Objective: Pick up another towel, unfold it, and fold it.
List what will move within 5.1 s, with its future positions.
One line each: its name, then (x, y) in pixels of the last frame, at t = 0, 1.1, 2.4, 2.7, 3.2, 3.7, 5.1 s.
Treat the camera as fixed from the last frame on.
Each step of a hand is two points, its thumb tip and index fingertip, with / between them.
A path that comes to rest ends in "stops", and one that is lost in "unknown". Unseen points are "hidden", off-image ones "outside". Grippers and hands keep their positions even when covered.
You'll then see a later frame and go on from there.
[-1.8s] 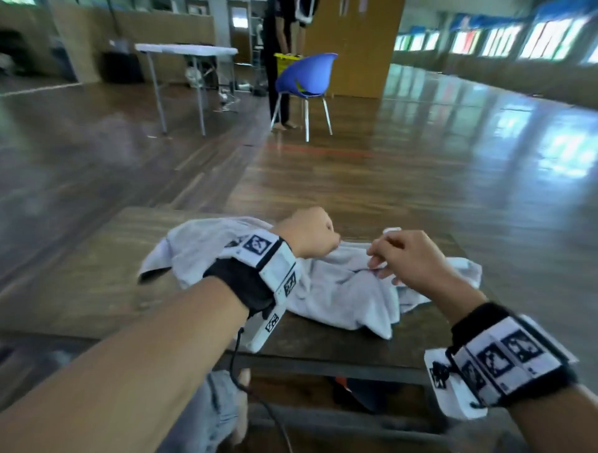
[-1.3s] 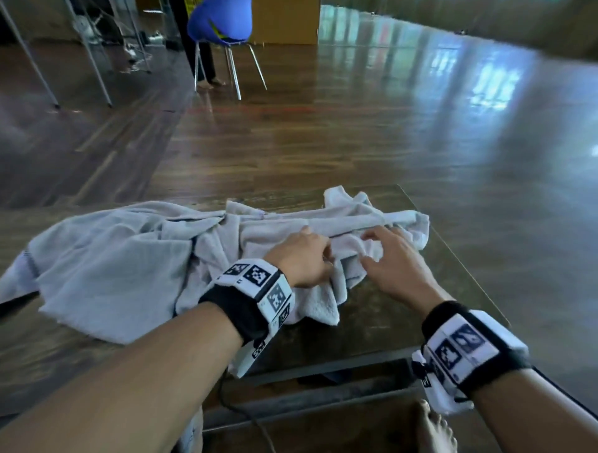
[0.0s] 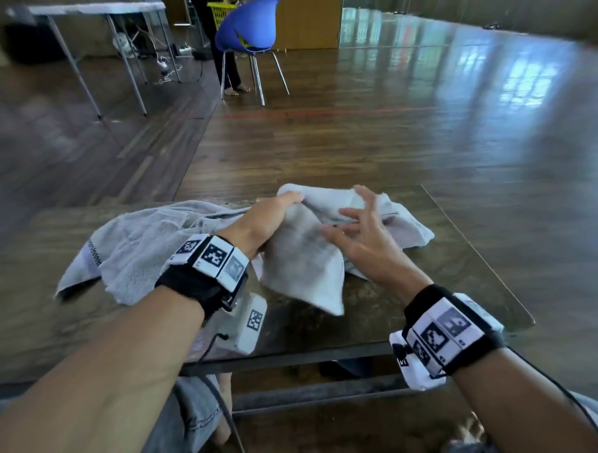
light grey towel with checkered stripe: (304, 250) (344, 240) (339, 295) (349, 294) (365, 236) (309, 261) (299, 202)
left hand: (306, 194)/(312, 217) (335, 187)/(337, 206) (315, 265)/(292, 278) (346, 260)/(332, 270) (359, 206)/(354, 229) (303, 213)/(289, 234) (218, 214)/(222, 223)
right hand: (320, 227)/(353, 184) (358, 233)/(361, 240) (371, 271)/(392, 286) (375, 261)/(380, 277) (384, 203)/(370, 191) (331, 221)/(344, 245) (370, 202)/(372, 217)

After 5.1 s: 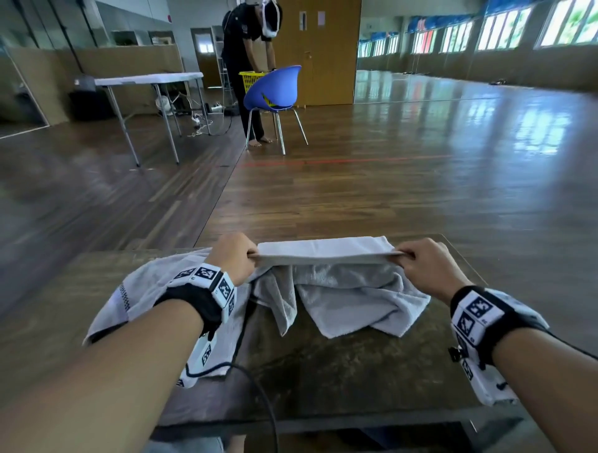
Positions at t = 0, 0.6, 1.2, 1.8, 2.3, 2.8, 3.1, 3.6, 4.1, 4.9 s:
light grey towel with checkered stripe: (322, 254) (354, 309) (356, 325) (342, 313) (339, 289) (365, 323) (373, 325) (376, 324) stops
left hand: (245, 263)/(248, 272) (258, 303)/(239, 318) (274, 277)/(259, 289) (280, 248)/(273, 255) (284, 233)/(264, 239) (361, 284)/(371, 270) (388, 288)/(386, 286) (387, 279)/(381, 280) (383, 278)/(387, 277) (395, 281)/(382, 274)
right hand: (393, 255)/(395, 270) (450, 272)/(455, 296) (428, 268)/(436, 283) (372, 248)/(374, 249) (381, 224)/(382, 221) (384, 313)/(385, 307) (384, 294)/(394, 287) (382, 285)/(399, 280) (388, 285)/(394, 284) (393, 280)/(394, 279)

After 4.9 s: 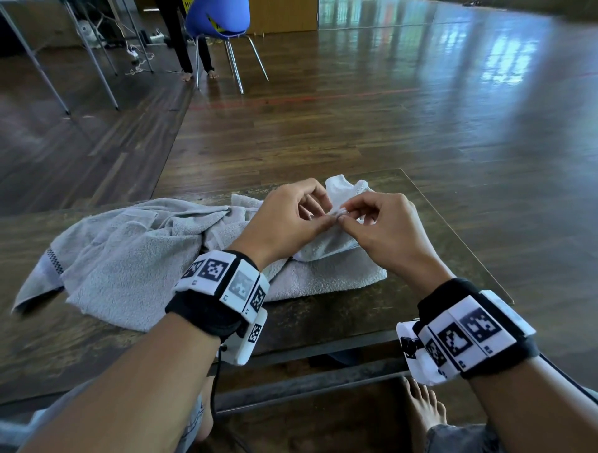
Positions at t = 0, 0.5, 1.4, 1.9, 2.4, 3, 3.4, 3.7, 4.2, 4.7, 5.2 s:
light grey towel with checkered stripe: (327, 262) (327, 263) (300, 254) (290, 249) (283, 133) (313, 290) (310, 272) (310, 266) (311, 268) (314, 262) (349, 183)
left hand: (340, 216)/(329, 210) (336, 223)/(330, 223) (240, 230)/(233, 236) (197, 226)/(198, 216) outside (204, 300)/(203, 300) (225, 248)/(219, 253) (228, 240)/(224, 239) (232, 243)/(232, 239) (237, 228)/(221, 238) (250, 183)/(245, 177)
right hand: (341, 216)/(341, 214) (332, 219)/(338, 217) (399, 193)/(400, 196) (398, 180)/(398, 183) outside (424, 268)/(429, 278) (388, 224)/(395, 233) (375, 218)/(379, 218) (374, 215)/(374, 212) (400, 227)/(404, 237) (469, 163)/(474, 161)

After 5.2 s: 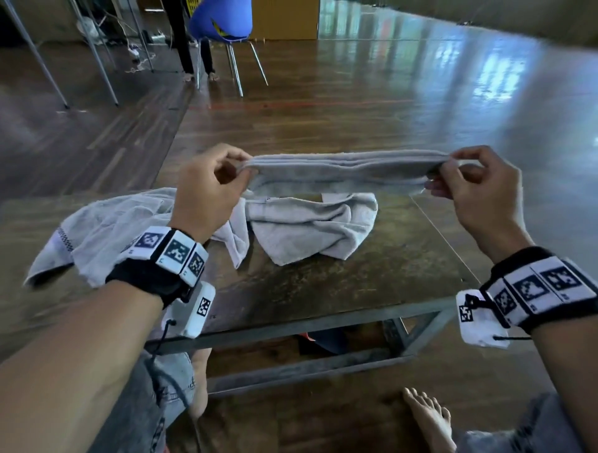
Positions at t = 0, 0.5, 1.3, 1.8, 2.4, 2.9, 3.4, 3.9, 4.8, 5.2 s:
light grey towel with checkered stripe: (341, 173) (333, 245) (336, 248) (336, 246) (338, 267) (337, 265) (338, 267) (337, 267) (335, 268) (329, 268)
left hand: (255, 169)/(250, 165) (269, 256)/(245, 263) (279, 258)/(282, 251) (307, 281)/(307, 270) (304, 308)/(299, 297) (340, 272)/(332, 239) (335, 281)/(325, 240) (326, 295)/(305, 239) (319, 298)/(290, 240) (306, 256)/(270, 238)
right hand: (443, 159)/(447, 158) (409, 259)/(416, 258) (407, 254)/(404, 243) (371, 276)/(369, 270) (370, 302)/(382, 298) (340, 262)/(333, 236) (332, 272)/(352, 230) (338, 288)/(370, 233) (359, 283)/(406, 243) (328, 276)/(348, 229)

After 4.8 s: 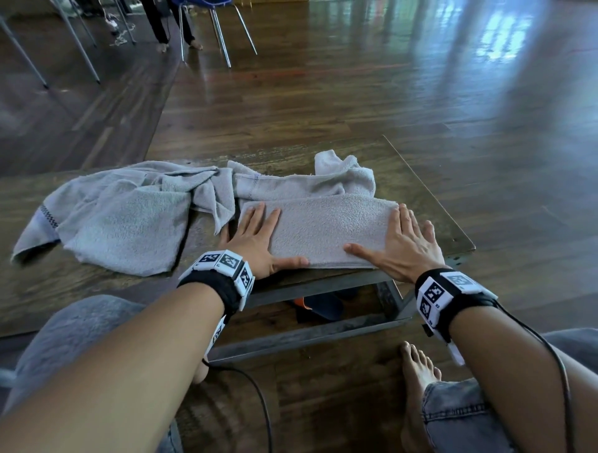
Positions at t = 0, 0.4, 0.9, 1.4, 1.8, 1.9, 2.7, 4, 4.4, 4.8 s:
light grey towel with checkered stripe: (323, 232) (317, 232) (320, 231) (333, 226) (354, 218) (364, 220) (376, 222) (373, 226) (367, 226) (367, 228)
left hand: (307, 262)/(278, 207) (293, 221)/(257, 206) (260, 232)/(249, 245) (304, 196)/(299, 194) (352, 215)/(352, 204) (358, 225)/(360, 205) (399, 254)/(403, 234) (378, 232)/(374, 198) (372, 222)/(362, 191) (361, 217)/(350, 189)
right hand: (347, 245)/(397, 205) (316, 239)/(336, 192) (307, 254)/(309, 217) (323, 210)/(317, 223) (365, 215)/(360, 210) (380, 215)/(377, 207) (418, 237)/(417, 242) (373, 222)/(372, 197) (373, 216)/(383, 196) (379, 221)/(392, 200)

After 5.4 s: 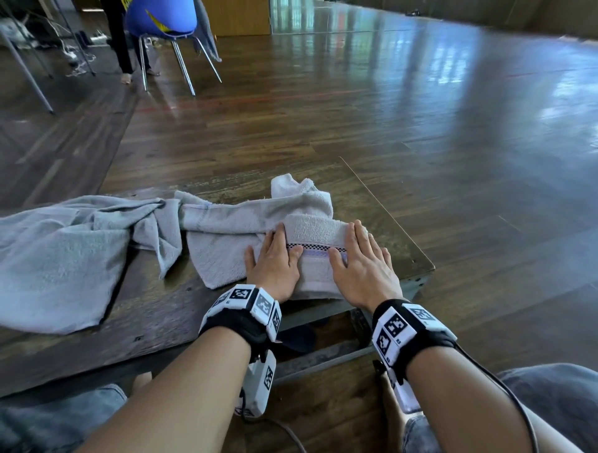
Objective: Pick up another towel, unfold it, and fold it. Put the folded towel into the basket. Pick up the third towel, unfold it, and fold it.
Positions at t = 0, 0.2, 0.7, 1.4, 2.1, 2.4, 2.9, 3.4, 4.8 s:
light grey towel with checkered stripe: (316, 256) (315, 255) (317, 255) (194, 179) outside outside outside outside outside
left hand: (297, 244)/(280, 223) (292, 240)/(284, 224) (320, 245)/(298, 238) (176, 142)/(177, 130) outside outside outside outside outside
right hand: (332, 248)/(351, 222) (333, 248)/(352, 223) (332, 252)/(351, 226) (245, 180)/(264, 178) outside outside outside outside outside

